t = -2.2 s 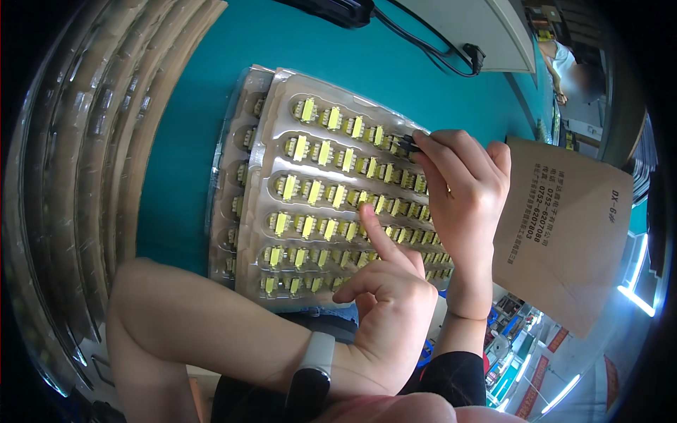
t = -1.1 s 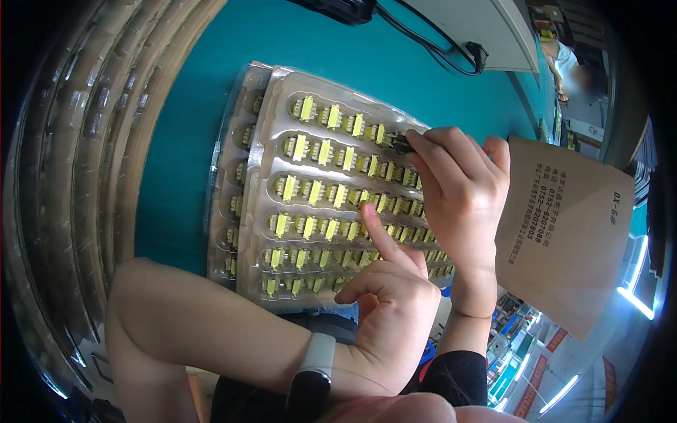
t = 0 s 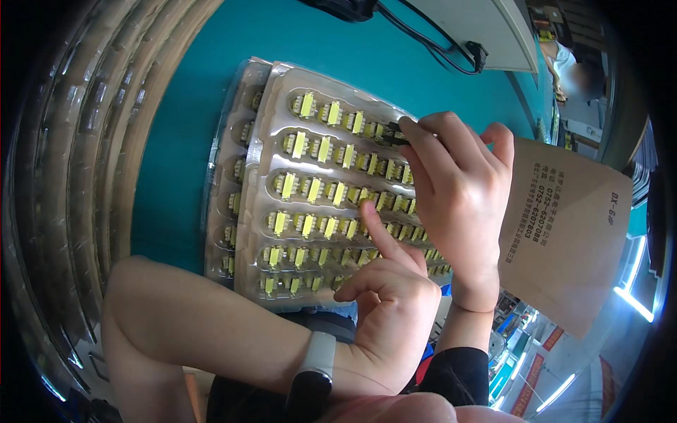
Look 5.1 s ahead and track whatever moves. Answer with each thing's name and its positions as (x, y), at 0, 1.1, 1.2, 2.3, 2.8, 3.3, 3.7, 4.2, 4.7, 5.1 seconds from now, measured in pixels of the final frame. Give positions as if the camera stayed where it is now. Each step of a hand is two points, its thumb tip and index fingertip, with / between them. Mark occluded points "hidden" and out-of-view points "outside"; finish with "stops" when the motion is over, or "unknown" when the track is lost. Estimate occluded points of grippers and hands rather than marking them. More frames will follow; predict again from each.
stacked clear trays of yellow transformers: (362, 195) (362, 195) (362, 195) (354, 194) (363, 194) (401, 216) (440, 223) (415, 214) stops
metal tweezers with yellow end: (396, 134) (387, 125) (385, 127) (437, 215) (442, 219) (462, 235) (500, 228) (433, 168) (430, 167) (424, 168)
left hand: (349, 277)/(369, 244) (365, 256)/(363, 222) (355, 252)/(359, 232) (227, 171)/(215, 89) (239, 191)/(228, 101) (337, 225)/(318, 142) (421, 254)/(444, 217) (387, 257)/(412, 217) (389, 267)/(407, 226) (393, 268)/(411, 226)
right hand: (414, 146)/(413, 128) (412, 158)/(408, 138) (413, 154)/(408, 137) (438, 212)/(434, 204) (444, 215)/(440, 207) (461, 233)/(459, 224) (494, 229)/(498, 221) (435, 179)/(441, 161) (442, 180)/(446, 158) (441, 186)/(440, 160)

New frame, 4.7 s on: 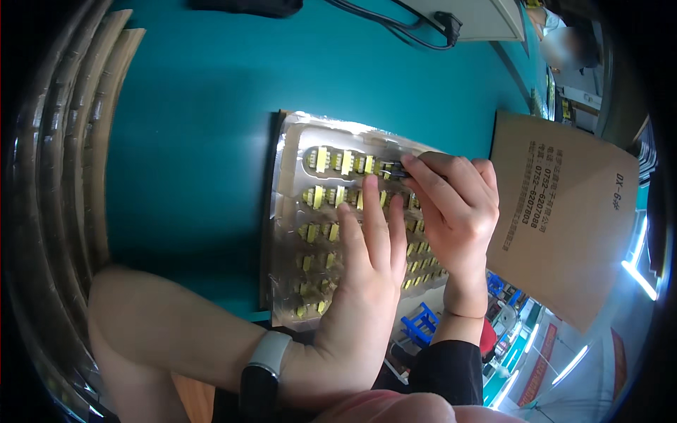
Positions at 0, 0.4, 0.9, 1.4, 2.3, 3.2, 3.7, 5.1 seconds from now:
metal tweezers with yellow end: (398, 169) (391, 171) (398, 174) (393, 174) (385, 202) (384, 206) (374, 199) (377, 234)
left hand: (366, 276)/(381, 231) (370, 277)/(386, 231) (369, 277)/(385, 232) (367, 279)/(380, 234) (360, 298)/(365, 253) (361, 300)/(364, 253) (355, 311)/(352, 264) (350, 309)/(346, 266)
right hand: (414, 180)/(413, 158) (413, 188)/(407, 161) (411, 184)/(410, 165) (408, 189)/(406, 162) (399, 213)/(402, 192) (397, 216)/(397, 199) (390, 214)/(386, 192) (395, 250)/(391, 224)

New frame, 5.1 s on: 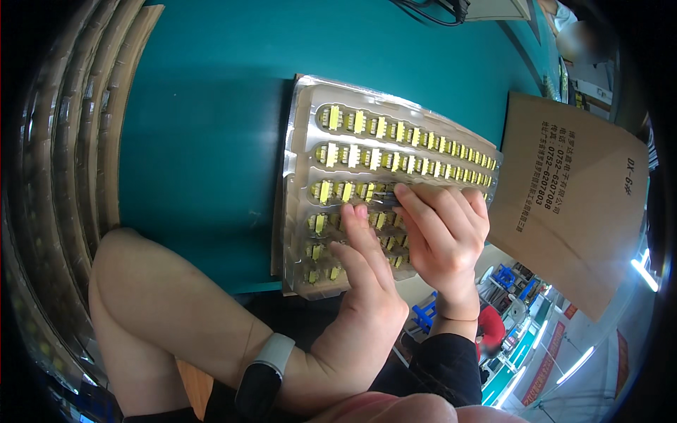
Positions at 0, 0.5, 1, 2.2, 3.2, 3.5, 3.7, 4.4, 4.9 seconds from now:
metal tweezers with yellow end: (390, 198) (378, 194) (385, 222) (374, 221) (378, 251) (376, 249) (377, 255) (364, 246) (377, 258)
left hand: (363, 278)/(358, 231) (357, 283)/(352, 237) (346, 285)/(346, 237) (344, 300)/(337, 256) unknown
right hand: (409, 216)/(405, 186) (402, 220)/(394, 184) (403, 237)/(400, 210) (394, 242)/(389, 209) (398, 264)/(393, 239) (398, 266)/(391, 238) (397, 269)/(392, 239) (386, 266)/(380, 234) (397, 272)/(390, 245)

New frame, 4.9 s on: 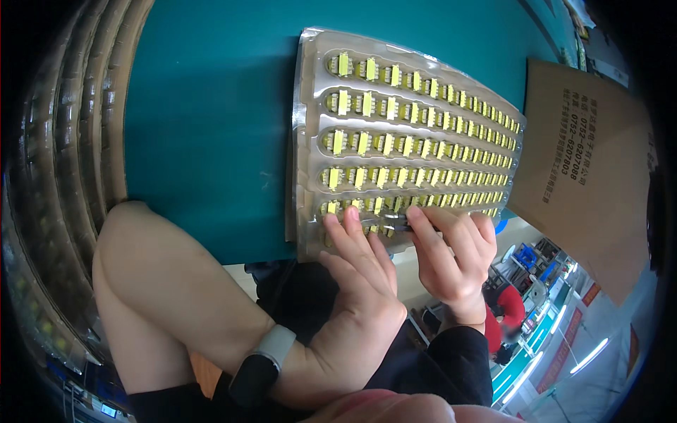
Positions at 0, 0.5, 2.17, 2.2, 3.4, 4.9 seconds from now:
metal tweezers with yellow end: (400, 221) (393, 233) (390, 238) (390, 238) (382, 239) (373, 242)
left hand: (358, 273)/(361, 235) (351, 265)/(360, 234) (341, 301)/(345, 263) (342, 303)/(346, 265) (334, 294)/(344, 259) (331, 297)/(338, 269)
right hand: (421, 238)/(414, 206) (417, 246)/(408, 219) (405, 251)/(402, 223) (405, 250)/(402, 223) (404, 254)/(396, 223) (397, 258)/(387, 226)

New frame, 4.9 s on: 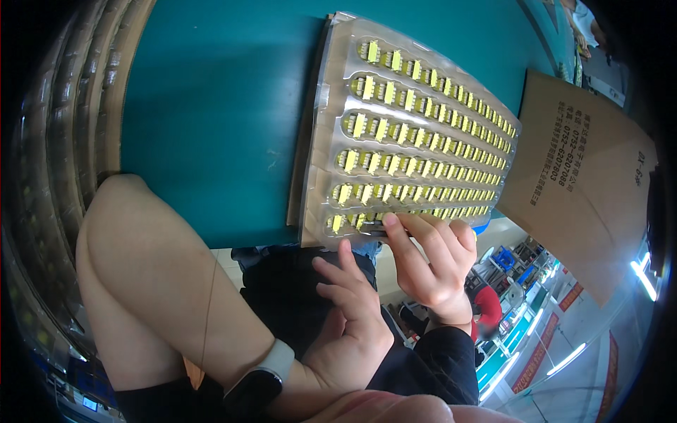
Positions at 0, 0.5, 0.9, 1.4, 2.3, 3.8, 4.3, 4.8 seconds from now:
metal tweezers with yellow end: (378, 227) (370, 222) (371, 221) (369, 216) (361, 214) (391, 195) (390, 199) (386, 196)
left hand: (332, 282)/(342, 254) (333, 282)/(341, 256) (337, 280)/(342, 255) (340, 286)/(350, 249) (334, 285)/(339, 253) (363, 262)/(359, 224) (360, 259)/(358, 222) (366, 270)/(359, 234)
right hand: (399, 245)/(395, 211) (395, 245)/(389, 208) (394, 243)/(389, 206) (380, 241)/(382, 209) (384, 242)/(380, 210) (412, 218)/(407, 183) (411, 222)/(407, 187) (404, 222)/(400, 183)

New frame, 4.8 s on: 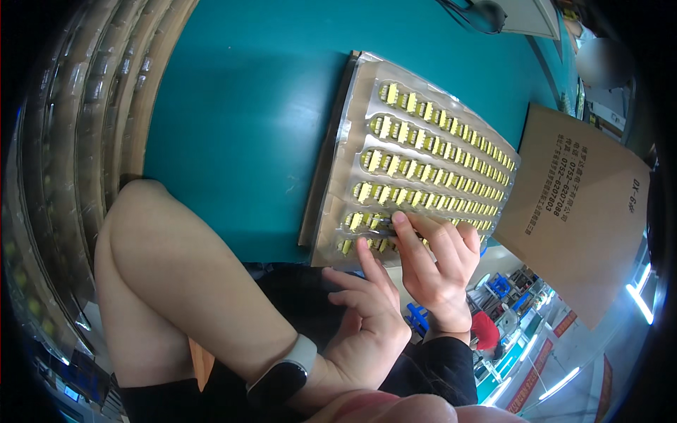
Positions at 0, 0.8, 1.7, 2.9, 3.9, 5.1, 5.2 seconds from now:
metal tweezers with yellow end: (388, 225) (385, 218) (411, 206) (397, 200) (399, 204) (413, 188) (419, 178)
left hand: (365, 292)/(361, 259) (363, 280)/(370, 243) (373, 265)/(369, 232) (373, 262)/(373, 225) (371, 267)/(372, 228) (392, 259)/(383, 223) (393, 250)/(381, 214)
right hand: (404, 249)/(403, 214) (402, 248)/(404, 214) (419, 223)/(431, 197) (412, 226)/(417, 192) (413, 227)/(418, 196) (424, 212)/(429, 177) (432, 203)/(437, 168)

